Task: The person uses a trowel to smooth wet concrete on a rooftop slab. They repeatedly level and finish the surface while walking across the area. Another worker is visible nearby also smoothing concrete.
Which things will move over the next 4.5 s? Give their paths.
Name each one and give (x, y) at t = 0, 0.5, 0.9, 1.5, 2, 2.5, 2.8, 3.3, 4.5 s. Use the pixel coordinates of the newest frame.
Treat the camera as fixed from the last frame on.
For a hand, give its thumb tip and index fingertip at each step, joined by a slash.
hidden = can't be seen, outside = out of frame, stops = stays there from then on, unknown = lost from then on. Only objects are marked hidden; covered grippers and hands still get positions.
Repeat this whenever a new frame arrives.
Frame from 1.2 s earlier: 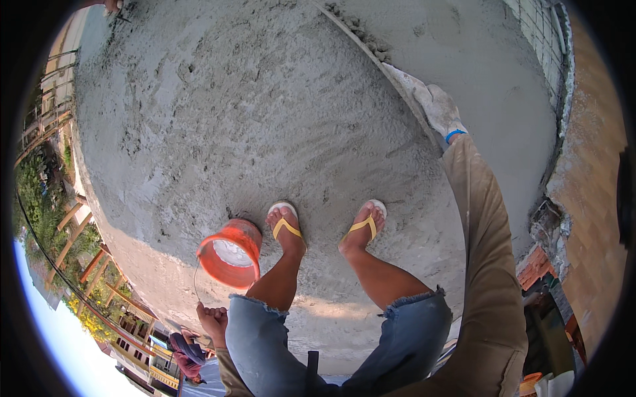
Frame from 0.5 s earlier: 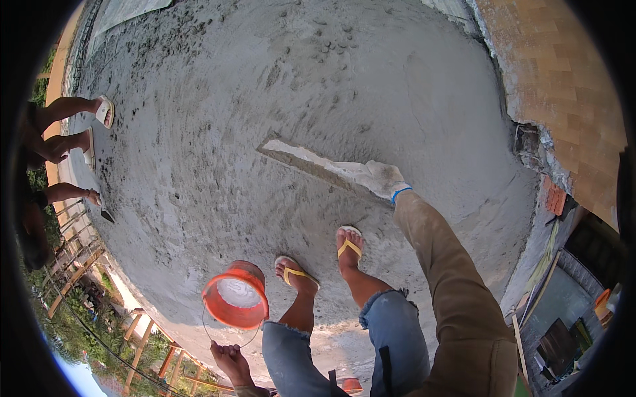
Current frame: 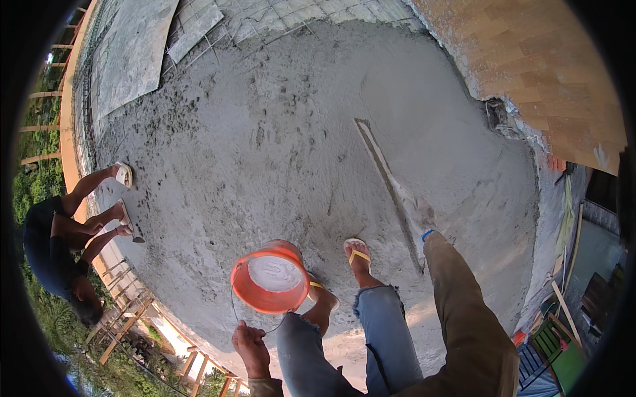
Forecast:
long concrete trowel: (395, 194) (418, 251) (374, 309) (353, 218) (369, 175) (316, 101) (241, 56) (350, 173) (333, 236)
orange bucket with wire handle: (270, 278) (246, 239) (180, 221) (160, 181) (219, 131) (225, 133) (213, 123) (219, 105) (322, 142)
left hand: (238, 321)/(247, 336) (208, 271)/(209, 289) (147, 234)/(145, 249) (125, 201)/(124, 187) (158, 145)/(155, 156) (192, 146)/(177, 149) (188, 136)/(173, 142) (194, 99)/(181, 108) (288, 113)/(272, 97)
right hand: (405, 201)/(414, 195) (428, 256)/(431, 267) (382, 310)/(383, 320) (352, 226)/(355, 242) (365, 178)/(364, 192) (314, 100)/(324, 114) (244, 61)/(258, 69) (349, 176)/(361, 190) (312, 241)/(308, 253)

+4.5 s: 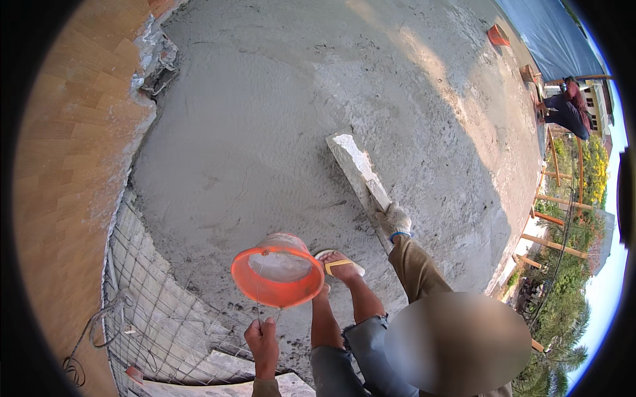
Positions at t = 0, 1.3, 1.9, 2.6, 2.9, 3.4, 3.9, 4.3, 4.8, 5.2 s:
long concrete trowel: (366, 191) (372, 180) (331, 123) (239, 188) (218, 142) (189, 147) (281, 76) (315, 89) (252, 83) (289, 117)
orange bucket with wire handle: (278, 271) (241, 300) (237, 290) stops
left hand: (269, 319)/(264, 337) (228, 330)/(236, 337) (227, 322)/(229, 323) (209, 322)/(216, 316) (223, 332)/(226, 319) (222, 333)/(227, 322) (234, 344)/(237, 335) (237, 343)/(229, 339) (218, 341)/(213, 342) (205, 305)/(192, 314)
right hand: (378, 213)/(391, 210) (387, 198)/(402, 190) (338, 134)/(350, 114) (247, 187)/(233, 179) (231, 142)/(217, 131) (191, 151)/(186, 137) (287, 80)/(293, 65) (318, 90)/(331, 79) (246, 81)/(257, 65) (302, 123)/(307, 101)

